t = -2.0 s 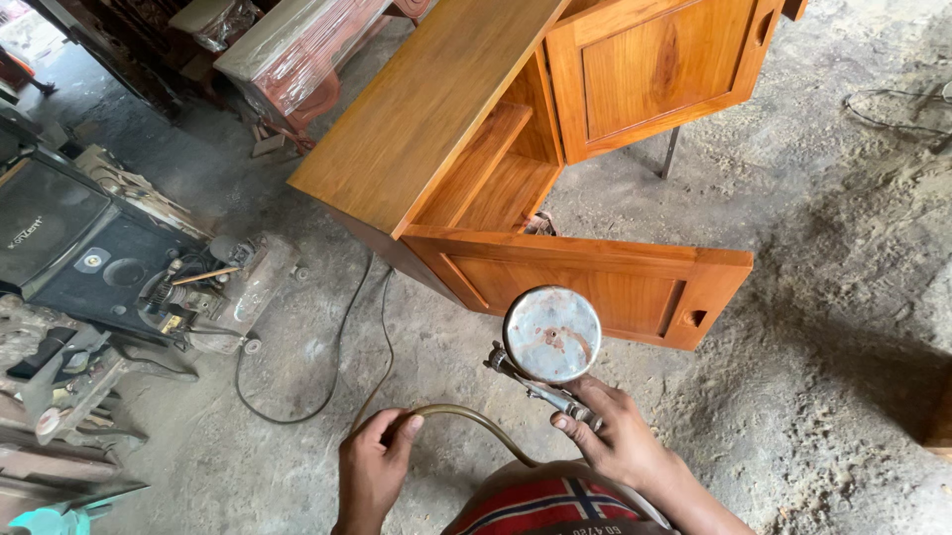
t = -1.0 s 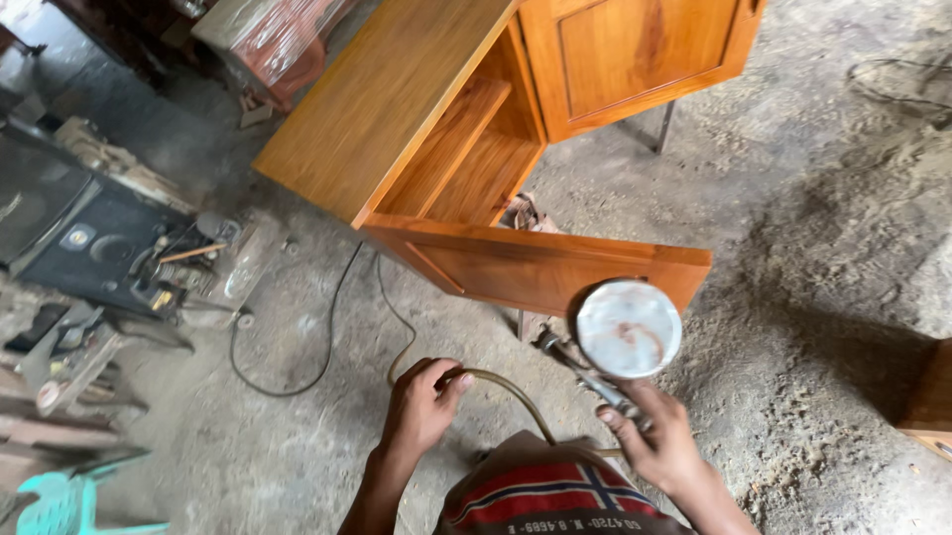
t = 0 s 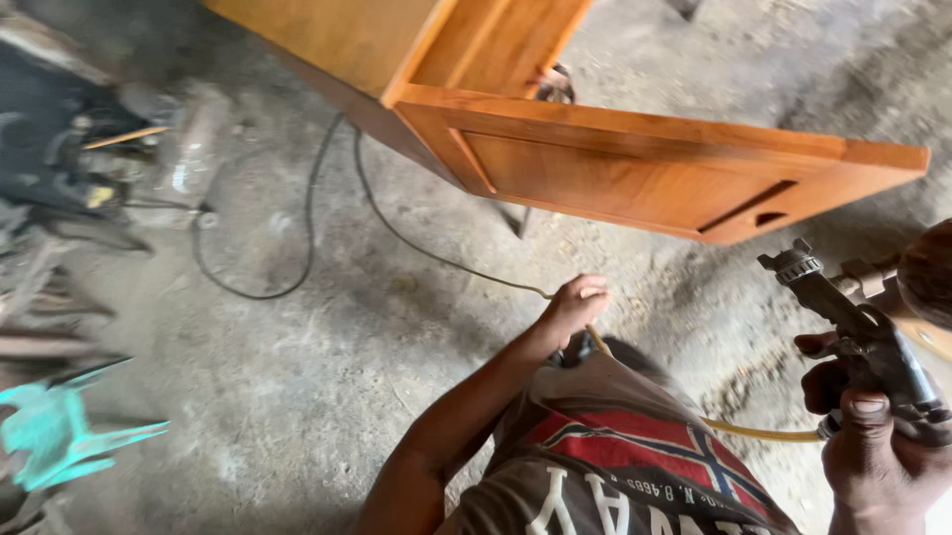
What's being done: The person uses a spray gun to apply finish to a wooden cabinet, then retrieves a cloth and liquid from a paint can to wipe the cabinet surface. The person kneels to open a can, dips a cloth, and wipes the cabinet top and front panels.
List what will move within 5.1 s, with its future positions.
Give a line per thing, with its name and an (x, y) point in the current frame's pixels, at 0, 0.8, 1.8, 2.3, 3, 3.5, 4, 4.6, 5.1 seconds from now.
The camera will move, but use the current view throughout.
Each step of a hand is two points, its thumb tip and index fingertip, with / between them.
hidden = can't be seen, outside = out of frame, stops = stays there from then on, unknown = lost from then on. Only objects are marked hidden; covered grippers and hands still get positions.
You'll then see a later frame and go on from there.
metal spray gun with paint cup: (878, 320) outside outside outside outside outside outside outside outside
yellowish air hose: (595, 339) (594, 223) stops
orange wooden cabinet door: (625, 175) (623, 114) (529, 29) (507, 52) (495, 70) stops
left hand: (608, 286)/(607, 276) (651, 182)/(643, 163) (590, 78)/(563, 76) (566, 79)/(547, 82) (666, 21)/(650, 28) outside outside outside outside
right hand: (857, 379)/(853, 320) outside outside outside outside outside outside outside outside

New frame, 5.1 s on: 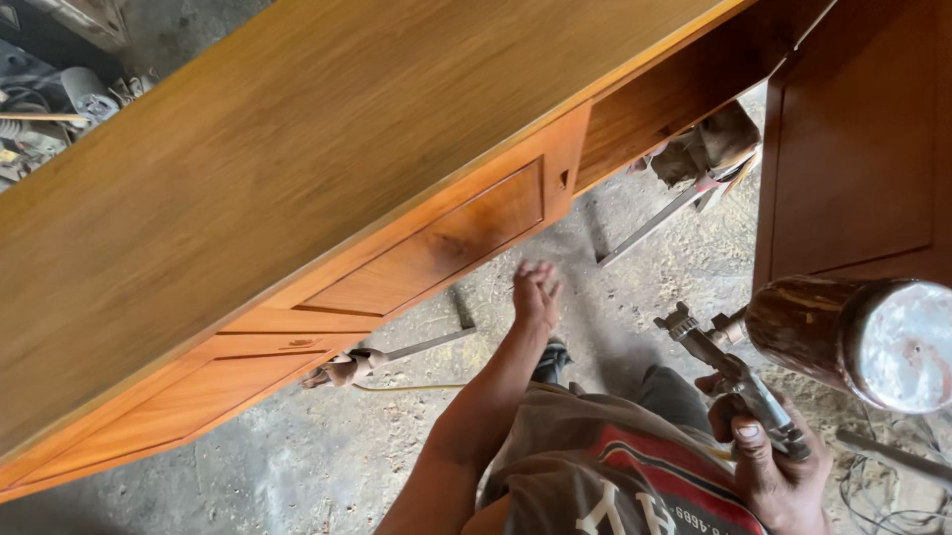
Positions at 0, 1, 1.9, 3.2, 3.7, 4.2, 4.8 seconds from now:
metal spray gun with paint cup: (796, 357) outside outside outside outside (911, 102) (533, 408)
orange wooden cabinet door: (855, 156) (846, 157) (745, 50) stops
left hand: (544, 274)/(525, 259) (664, 293)/(699, 299) (562, 238)/(581, 223) (751, 122)/(778, 110) (821, 132)/(827, 140) (720, 272)/(724, 263) (642, 453)/(620, 429)
right hand: (745, 427)/(736, 383) outside outside/(932, 294) outside outside (921, 195)/(878, 194) (618, 456)/(587, 459)

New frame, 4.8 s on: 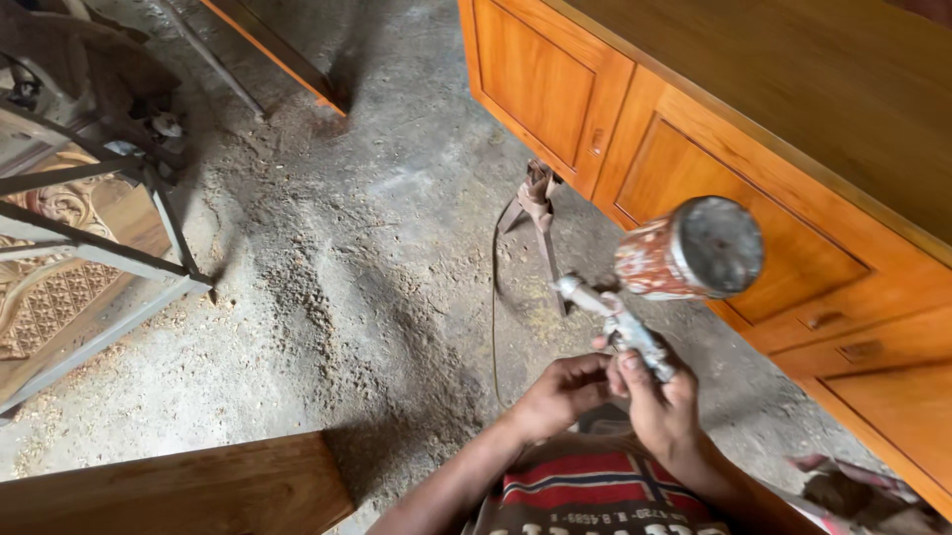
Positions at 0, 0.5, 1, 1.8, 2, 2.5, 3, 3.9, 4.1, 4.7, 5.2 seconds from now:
metal spray gun with paint cup: (654, 275) (485, 139) (439, 68) (470, 42) (462, 29) outside outside outside outside outside outside
yellowish air hose: (495, 349) (504, 323) (390, 265) (464, 141) (464, 141) (464, 141) (464, 141) (464, 141) (464, 141) (464, 141) (371, 83)
left hand: (607, 396)/(622, 375) (503, 256)/(506, 259) (471, 185)/(471, 169) (405, 50)/(424, 38) (431, 49)/(450, 68) (407, 4)/(415, 22) outside outside/(404, 4) outside outside outside
right hand: (628, 353)/(612, 333) (484, 197)/(471, 198) (440, 114)/(432, 128) (420, 74)/(431, 68) (417, 66)/(432, 39) (553, 47)/(591, 39) (521, 38)/(543, 11) (577, 47)/(624, 69) (534, 12)/(579, 28) outside outside

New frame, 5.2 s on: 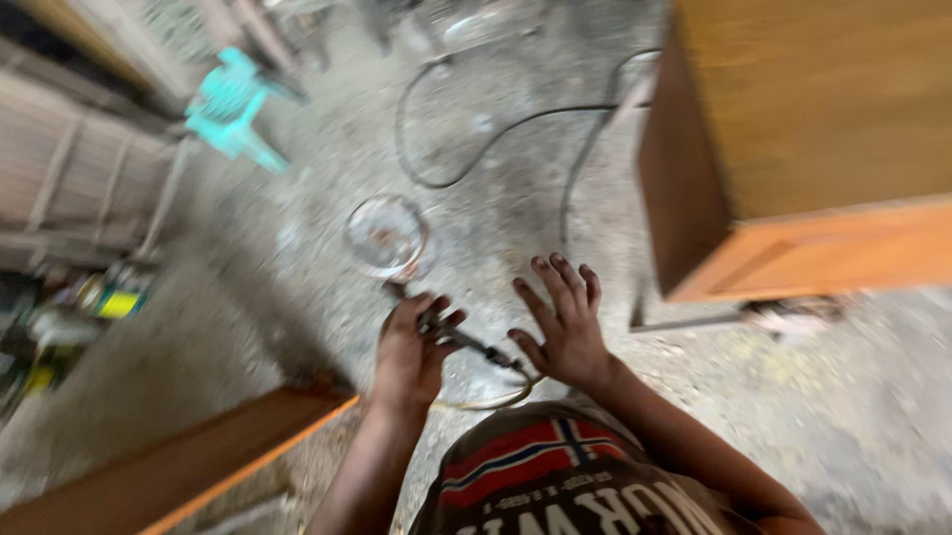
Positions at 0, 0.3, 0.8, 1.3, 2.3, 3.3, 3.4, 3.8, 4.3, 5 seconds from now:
metal spray gun with paint cup: (399, 270) (332, 213) (193, 189) (176, 45) outside outside outside outside outside outside
yellowish air hose: (498, 403) (492, 355) (387, 318) (382, 244) (355, 98) (362, 72) (362, 69) (363, 67) (375, 90) (415, 128)
left hand: (420, 295)/(431, 292) (373, 244)/(388, 240) (237, 213)/(248, 212) (223, 83)/(236, 89) outside outside outside outside outside outside
right hand: (513, 327)/(523, 275) (429, 302)/(419, 258) (304, 265)/(303, 239) (303, 120)/(299, 105) outside outside outside/(418, 1) (359, 0)/(365, 5) (348, 12)/(355, 14) outside

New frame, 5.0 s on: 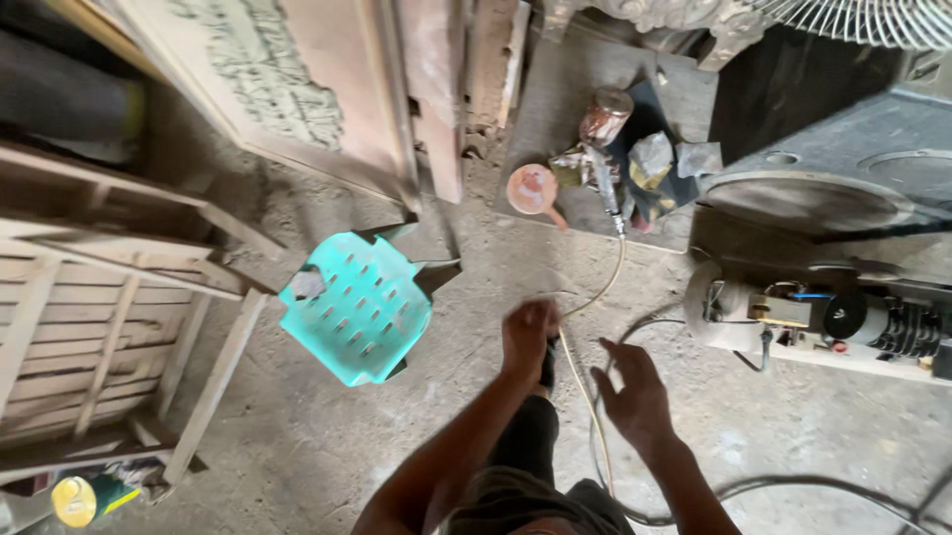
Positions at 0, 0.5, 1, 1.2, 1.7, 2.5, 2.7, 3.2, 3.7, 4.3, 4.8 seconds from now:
white plastic jug with green cap: (15, 503) (15, 503) (15, 503) (15, 503) (15, 503) (15, 503) (15, 503) (15, 503) (5, 495) outside outside
left hand: (548, 305)/(556, 315) outside outside outside outside outside outside outside (14, 481)/(17, 479) outside outside
right hand: (594, 372)/(601, 342) outside outside outside outside outside outside outside outside outside outside

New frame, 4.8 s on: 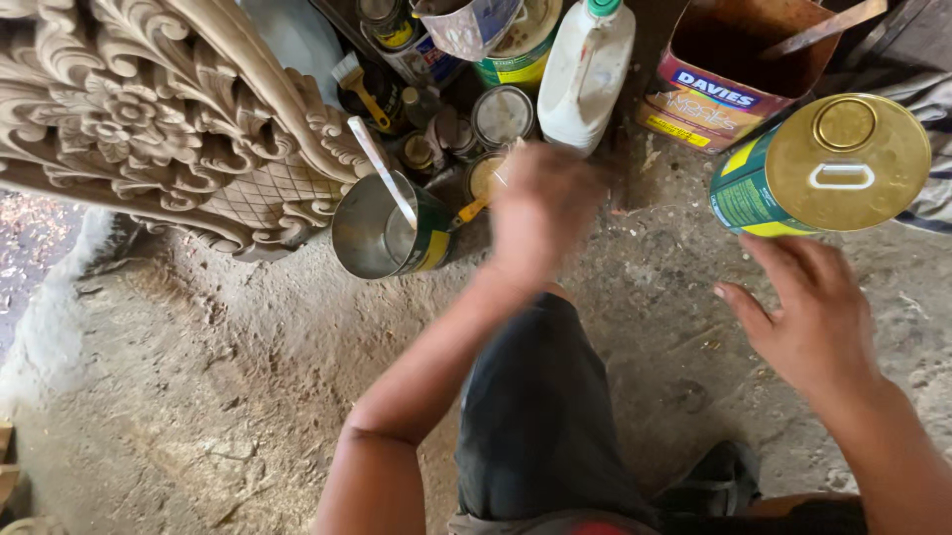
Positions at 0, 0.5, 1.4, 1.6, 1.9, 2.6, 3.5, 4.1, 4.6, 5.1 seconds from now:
small dark rag: (595, 181) (681, 257) (837, 160) stops
yellow-handled paintbrush with pale bristles: (476, 207) (476, 207) (511, 190) (561, 230) (528, 232) (496, 173) (456, 206) (452, 178) (441, 172) (441, 172)
small tin with tan lid: (488, 178) (488, 178) (488, 178) (488, 178) (488, 178) (509, 178) (496, 196) (489, 206) (492, 215) hidden
small tin with whitish lid: (504, 117) (504, 117) (504, 117) (504, 117) (504, 117) (504, 117) (504, 117) (504, 117) (518, 124) (547, 182)
left hand: (585, 197)/(592, 185) (681, 268)/(680, 248) (490, 216)/(488, 212) (536, 236)/(538, 230) (521, 257)/(513, 255) (522, 191)/(488, 194) (505, 157)/(460, 138) (478, 191)/(437, 174) (534, 152)/(500, 89) (566, 207)/(525, 137)
right hand: (723, 290)/(748, 240) (731, 277)/(751, 252) (873, 207)/(914, 178) (857, 223)/(885, 196) (845, 234)/(871, 207) (719, 253)/(734, 225) (713, 277)/(720, 234) (732, 283)/(740, 240) (716, 297)/(722, 256) (724, 284)/(736, 240)

